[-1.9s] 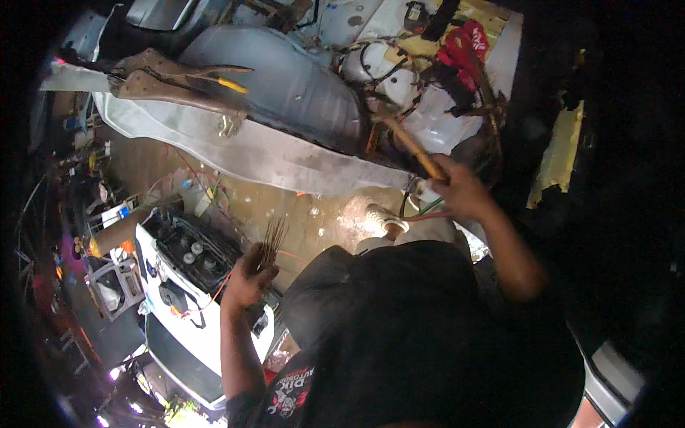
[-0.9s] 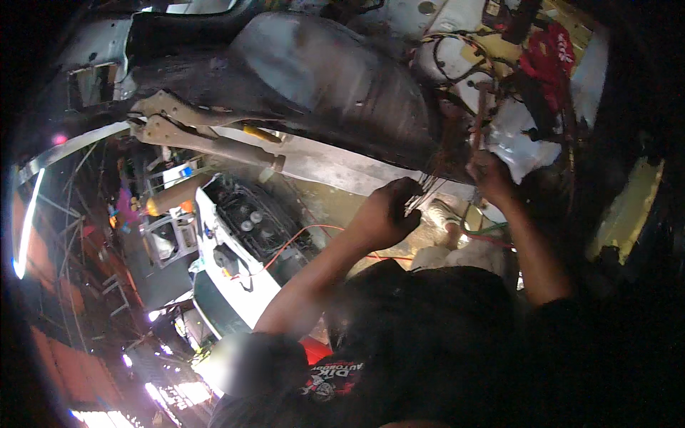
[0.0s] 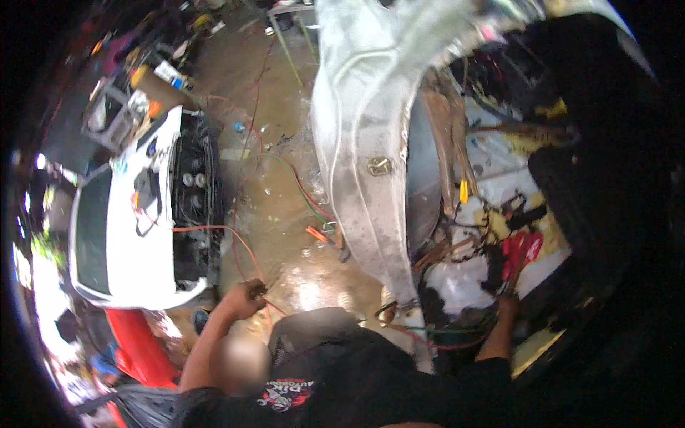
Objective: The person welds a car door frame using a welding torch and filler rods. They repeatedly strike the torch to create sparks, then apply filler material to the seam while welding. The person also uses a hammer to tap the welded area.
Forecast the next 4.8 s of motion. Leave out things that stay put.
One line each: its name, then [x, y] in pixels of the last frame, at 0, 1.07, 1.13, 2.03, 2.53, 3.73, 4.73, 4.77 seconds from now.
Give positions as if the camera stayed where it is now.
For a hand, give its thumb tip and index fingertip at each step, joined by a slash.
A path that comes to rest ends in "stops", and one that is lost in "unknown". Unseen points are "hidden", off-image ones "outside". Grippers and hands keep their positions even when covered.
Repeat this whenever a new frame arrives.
brass gas welding torch: [515, 274] [398, 356] [376, 363] [199, 191] [139, 110] [133, 68] [149, 113] [151, 112]
bundle of looped filler wire: [260, 291] [245, 181] [245, 178] [228, 156] [230, 89] outside outside outside
left hand: [263, 301]/[260, 285] [245, 190]/[253, 185] [247, 188]/[256, 181] [225, 170]/[229, 164] [226, 96]/[241, 83] outside outside outside
right hand: [498, 295]/[504, 298] [356, 377]/[383, 363] [337, 362]/[370, 352] [241, 277]/[288, 239] [165, 202]/[212, 161] [140, 181]/[163, 189] [164, 212]/[183, 220] [165, 211]/[184, 220]

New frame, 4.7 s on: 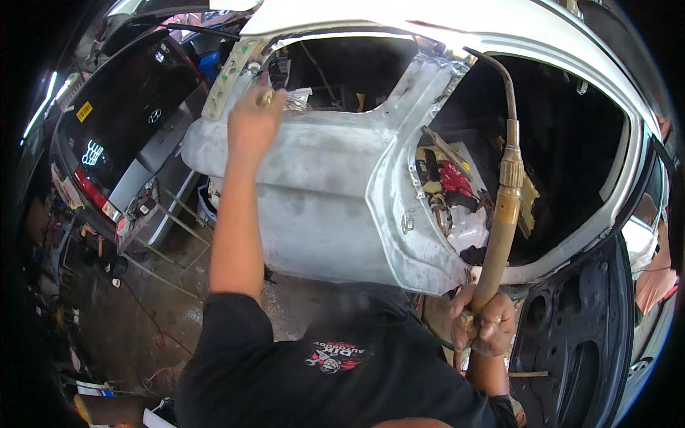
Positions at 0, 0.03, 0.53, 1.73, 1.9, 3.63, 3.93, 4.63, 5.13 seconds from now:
brass gas welding torch: [505, 214] [504, 213] [517, 211] [480, 172] stops
bundle of looped filler wire: [272, 88] [276, 79] [291, 75] [381, 86] [385, 86] stops
left hand: [285, 96]/[270, 89] [291, 90]/[273, 87] [294, 103]/[286, 91] [369, 97]/[378, 90] [372, 97]/[381, 90] stops
right hand: [492, 326]/[487, 321] [491, 325]/[486, 321] [502, 313]/[495, 309] [464, 247]/[483, 239] [466, 248]/[485, 239] stops

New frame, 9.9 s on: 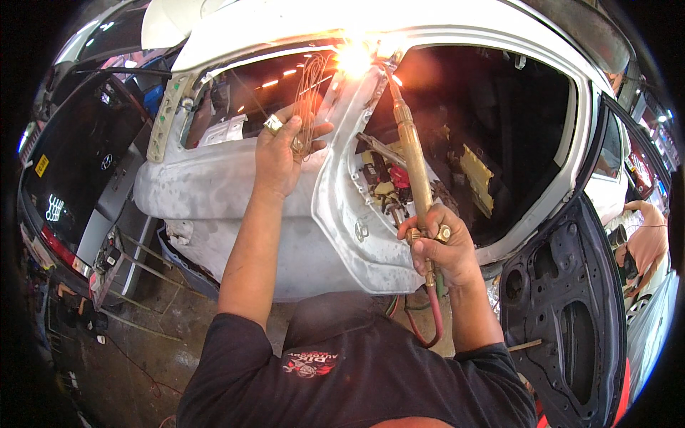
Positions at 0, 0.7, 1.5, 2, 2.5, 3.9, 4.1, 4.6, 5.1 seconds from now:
bundle of looped filler wire: [307, 104] [306, 104] [309, 104] [310, 104] [312, 103] [309, 102] [308, 102] [304, 101] [269, 125]

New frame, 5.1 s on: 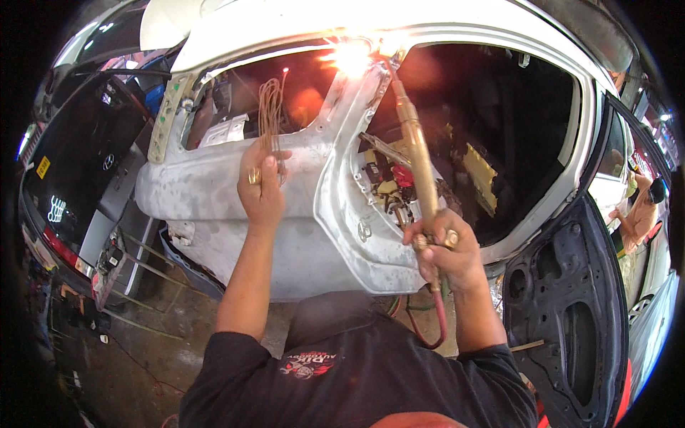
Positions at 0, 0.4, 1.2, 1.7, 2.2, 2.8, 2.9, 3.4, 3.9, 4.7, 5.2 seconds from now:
wooden-handled body hammer: hidden hidden hidden hidden [450, 181] [420, 109] [399, 101] [385, 87] [388, 89] [403, 81] [397, 87]
brass gas welding torch: [420, 164] [502, 221] [397, 192] [402, 204] [411, 225] stops
bundle of looped filler wire: [270, 126] [254, 147] [236, 165] [238, 161] [241, 165] [239, 140] [245, 138] [250, 135] [249, 137] stops
left hand: [271, 156]/[269, 139] [267, 177]/[253, 166] [261, 173]/[235, 172] [261, 178]/[240, 176] [261, 180]/[244, 178] [245, 171]/[235, 159] [251, 170]/[241, 158] stops
right hand: [424, 253]/[442, 239] [483, 276]/[493, 269] [404, 212]/[405, 205] [395, 240]/[393, 228] [446, 180]/[446, 172] [407, 124]/[416, 114] [397, 119]/[407, 109] [381, 108]/[395, 108] [383, 108]/[397, 106] [392, 106]/[406, 101] [385, 110]/[399, 104]

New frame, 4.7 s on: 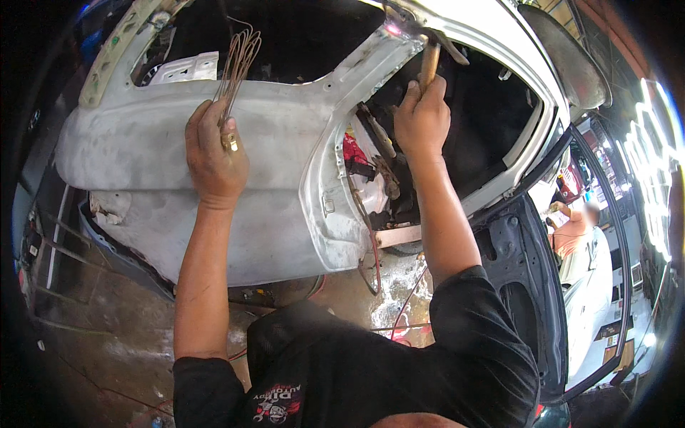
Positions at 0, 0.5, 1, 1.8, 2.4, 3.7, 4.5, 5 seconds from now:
wooden-handled body hammer: [429, 66] [423, 70] [404, 79] [377, 116] [390, 140] [396, 94] [419, 82] [410, 69]
right hand: [409, 86]/[423, 85] [403, 87]/[417, 85] [387, 101]/[401, 92] [370, 125]/[374, 114] [370, 133]/[375, 112] [382, 110]/[393, 94] [410, 98]/[420, 94] [406, 89]/[416, 84]

